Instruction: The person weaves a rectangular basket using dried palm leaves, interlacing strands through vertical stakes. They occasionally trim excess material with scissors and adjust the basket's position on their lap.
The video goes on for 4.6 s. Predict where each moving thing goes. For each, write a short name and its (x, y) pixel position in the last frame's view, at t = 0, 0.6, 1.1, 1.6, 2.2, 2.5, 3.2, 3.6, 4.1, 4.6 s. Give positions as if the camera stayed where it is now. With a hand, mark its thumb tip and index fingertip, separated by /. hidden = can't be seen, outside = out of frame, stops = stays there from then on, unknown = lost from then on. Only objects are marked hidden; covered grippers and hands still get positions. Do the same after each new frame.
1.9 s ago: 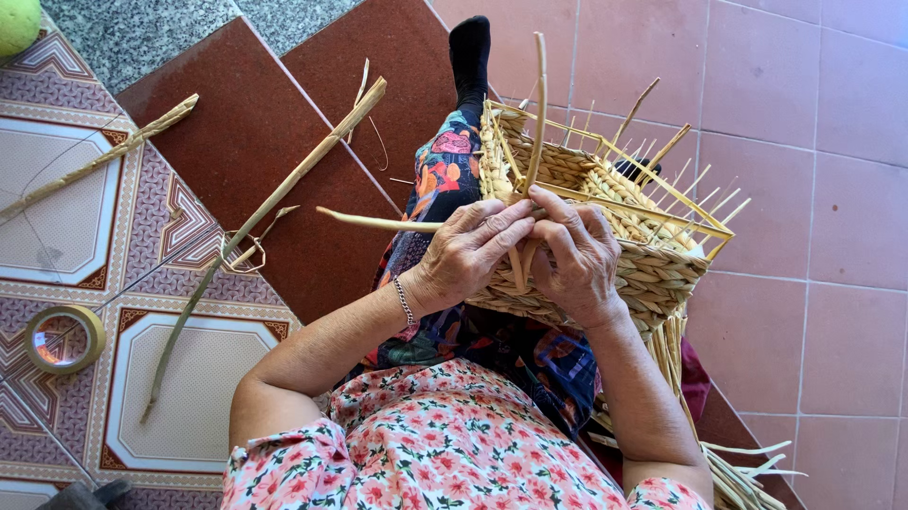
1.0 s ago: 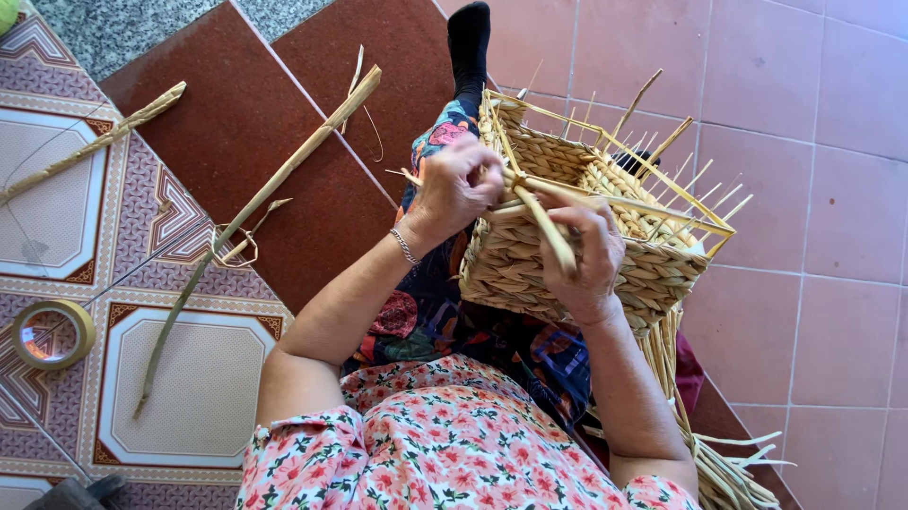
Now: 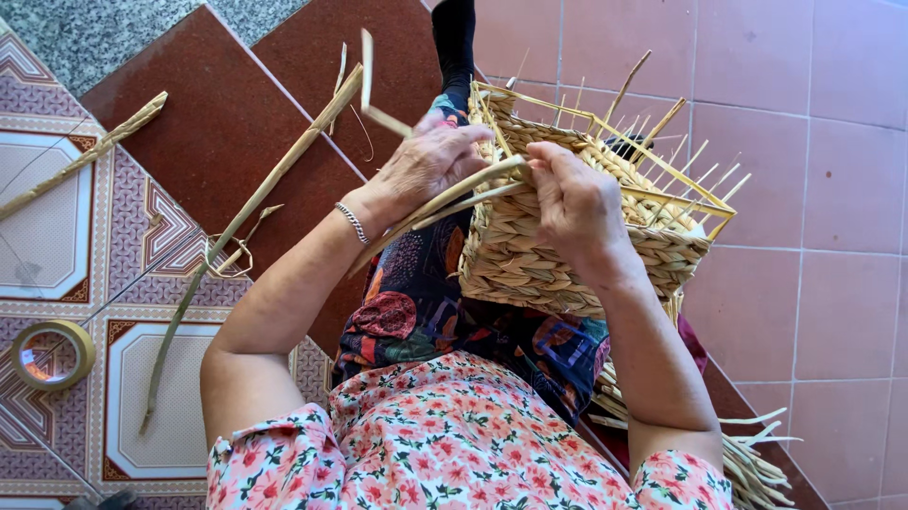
rectangular woven basket: (585, 215) (579, 218) (580, 220) (599, 219) (538, 200) (523, 199) (509, 199) (510, 196) (503, 194) (511, 195)
left hand: (489, 162)/(494, 131) (448, 170)/(437, 180) (470, 162)/(468, 159) (432, 145)/(434, 129) (428, 163)/(396, 125) (422, 187)/(396, 145) (597, 235)/(609, 226) (585, 295)/(619, 286) (619, 249)/(615, 242) (596, 264)/(623, 242)
right hand: (531, 161)/(529, 139) (511, 185)/(510, 159) (510, 185)/(512, 164) (611, 165)/(632, 157) (705, 239)/(717, 228) (663, 241)/(662, 228) (636, 235)/(640, 240) (644, 238)/(643, 239) (647, 238)/(657, 233) (633, 238)/(638, 233)

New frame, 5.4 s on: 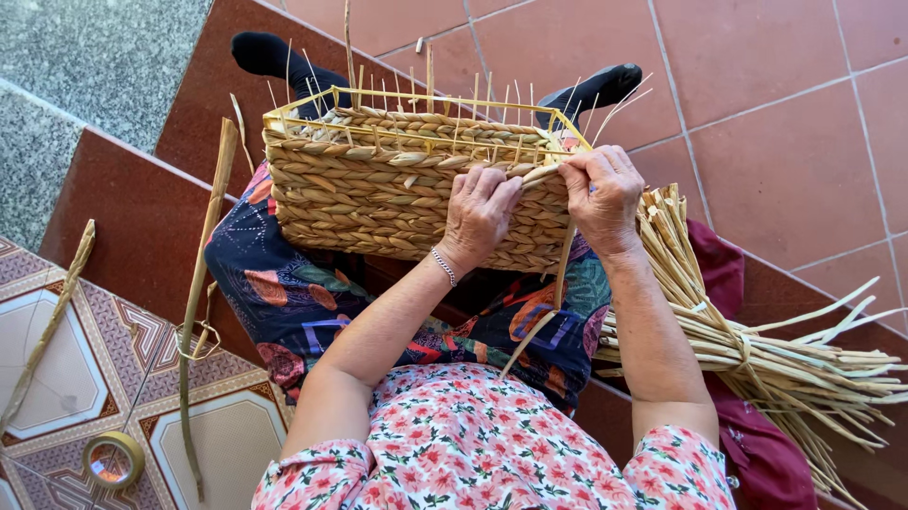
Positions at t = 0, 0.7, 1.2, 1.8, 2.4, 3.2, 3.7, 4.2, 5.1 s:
rectangular woven basket: (418, 181) (421, 188) (417, 180) (408, 172) (424, 161) (426, 165) (426, 163) (423, 161) (409, 168)
left hand: (519, 192)/(519, 177) (513, 189)/(513, 151) (535, 194)/(516, 167) (521, 170)/(503, 169) (524, 164)/(513, 161) (516, 164)/(510, 158) (515, 164)/(508, 159) (511, 163)/(504, 158) (552, 239)/(563, 229)
right hand: (561, 160)/(571, 163) (558, 159)/(568, 160) (560, 166)/(565, 160) (609, 171)/(620, 165) (619, 290)/(621, 285) (617, 302)/(620, 295) (624, 298)/(630, 303) (629, 334)/(630, 333) (577, 268)/(589, 257)

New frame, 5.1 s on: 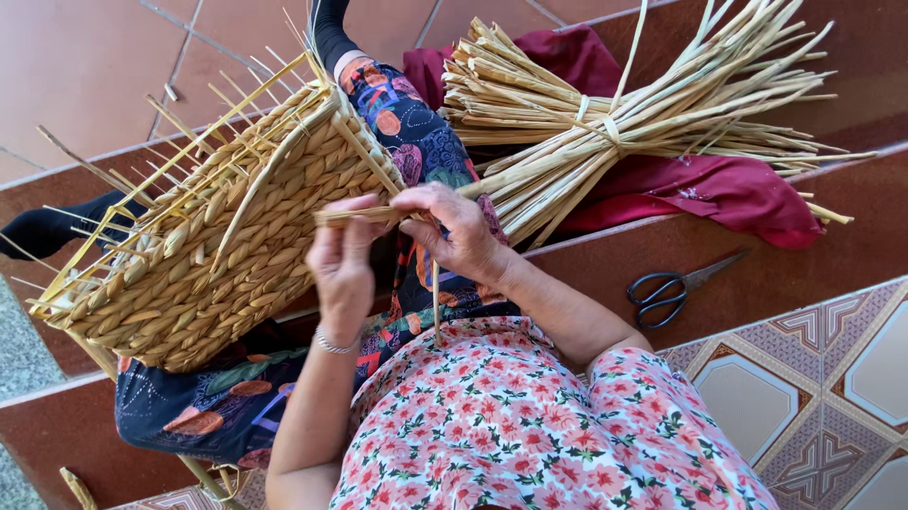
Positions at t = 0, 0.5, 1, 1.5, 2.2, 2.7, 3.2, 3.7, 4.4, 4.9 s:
rectangular woven basket: (220, 227) (220, 227) (286, 205) (242, 242) (246, 237) (235, 241) (243, 237) (247, 239) (246, 237) (250, 227)
long dried palm leaf strand: (475, 188) (277, 280) outside (161, 333) (180, 317) (168, 337) (168, 339) (184, 348) (184, 362) (177, 363)
right hand: (408, 220)/(409, 201) (461, 152)/(463, 146) (379, 82)/(368, 70) (327, 140)/(314, 127) (322, 125)/(324, 116) (305, 126)/(297, 135) (314, 139)/(300, 139) (301, 140)/(294, 134) (296, 134)/(302, 135) (296, 138)/(279, 141)

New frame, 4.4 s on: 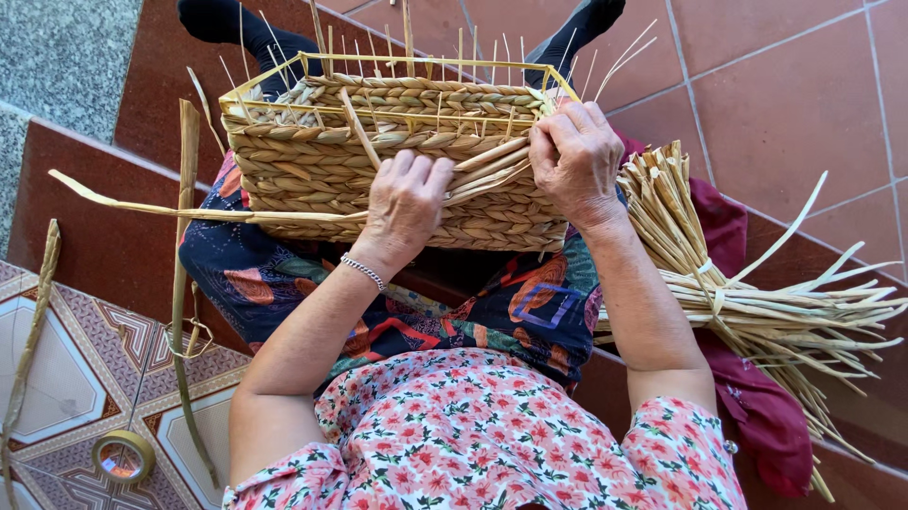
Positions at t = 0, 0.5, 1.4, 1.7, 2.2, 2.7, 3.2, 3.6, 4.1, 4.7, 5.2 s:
rectangular woven basket: (397, 159) (404, 154) (400, 168) (408, 164) (406, 163) (405, 160) (412, 162) (416, 163) (416, 165) (416, 161) (426, 158)
long dried palm leaf strand: (291, 217) (285, 213) (242, 61) (279, 118) (306, 177) (301, 186) (302, 194) (309, 213) (306, 228) (299, 227) (301, 218)
left hand: (445, 178)/(444, 171) (457, 202)/(444, 187) (500, 134)/(499, 108) (504, 170)/(503, 164) (435, 158)/(433, 154) (464, 184)/(461, 172) (472, 167)/(475, 150) (493, 154)/(486, 152) (494, 163)/(488, 166) (445, 148)/(439, 124) (462, 213)/(455, 177)
right hand: (536, 127)/(541, 131) (530, 129)/(522, 122) (525, 143)/(520, 134) (519, 141)/(512, 132) (507, 130)/(513, 129) (507, 141)/(489, 126) (506, 144)/(508, 134) (508, 142)/(510, 134) (504, 138)/(501, 130) (493, 136)/(499, 136) (492, 132)/(485, 123)

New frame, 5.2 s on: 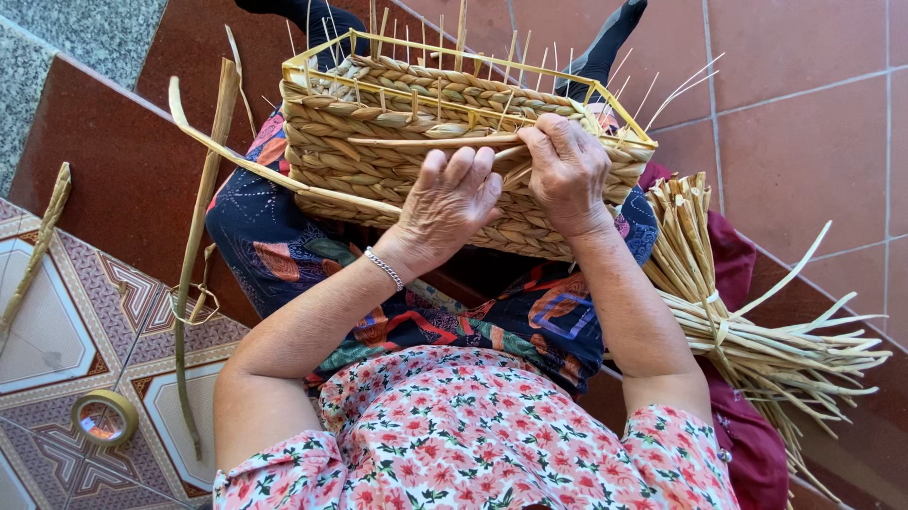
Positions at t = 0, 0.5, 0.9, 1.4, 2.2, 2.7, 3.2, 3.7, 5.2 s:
rectangular woven basket: (457, 153) (450, 157) (444, 159) (452, 156) (459, 155) (458, 155) (455, 158) (466, 154) (480, 158)
long dried palm leaf strand: (333, 195) (359, 112) (342, 86) (353, 140) (316, 227) (347, 166) (343, 174) (337, 212) (387, 223)
left hand: (490, 210)/(490, 174) (501, 181)/(502, 174) (514, 140)/(502, 140) (514, 164)/(506, 165) (447, 170)/(440, 168) (493, 179)/(489, 176) (486, 165)/(496, 146) (506, 170)/(503, 163) (453, 139)/(456, 136)
right hand: (532, 135)/(529, 125) (530, 150)/(523, 137) (536, 150)/(528, 133) (530, 142)/(520, 133) (527, 135)/(535, 140) (517, 135)/(511, 129) (514, 140)/(514, 129) (514, 137)/(514, 125) (657, 252)/(663, 250)

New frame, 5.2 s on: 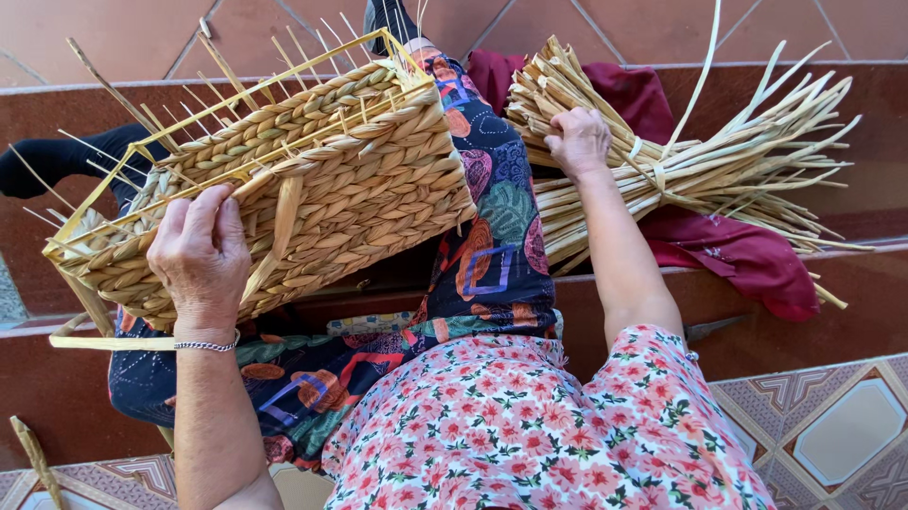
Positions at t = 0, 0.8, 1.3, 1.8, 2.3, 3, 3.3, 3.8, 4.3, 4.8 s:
rectangular woven basket: (270, 198) (244, 196) (242, 203) (258, 196) (235, 194) (250, 189) (252, 194) (251, 197) (217, 210) (235, 197)
long dried palm leaf strand: (227, 315) (233, 298) (180, 319) (210, 302) (176, 319) (190, 313) (211, 329) (59, 303) (292, 344) (352, 351)
long dried palm leaf strand: hidden (505, 157) (117, 314) (130, 306) (140, 300) (89, 311) (93, 292) (145, 283) (69, 337) (64, 361)
left hand: (228, 202)/(227, 198) (224, 208)/(202, 187) outside unknown
right hand: (548, 137)/(551, 132) (332, 153)/(326, 142) (270, 251)/(247, 247) (298, 133)/(276, 114) (295, 161)/(284, 160) (282, 127)/(267, 108) (284, 138)/(250, 141) (294, 168)/(256, 159) (288, 204)/(282, 182) (309, 189)/(260, 167)

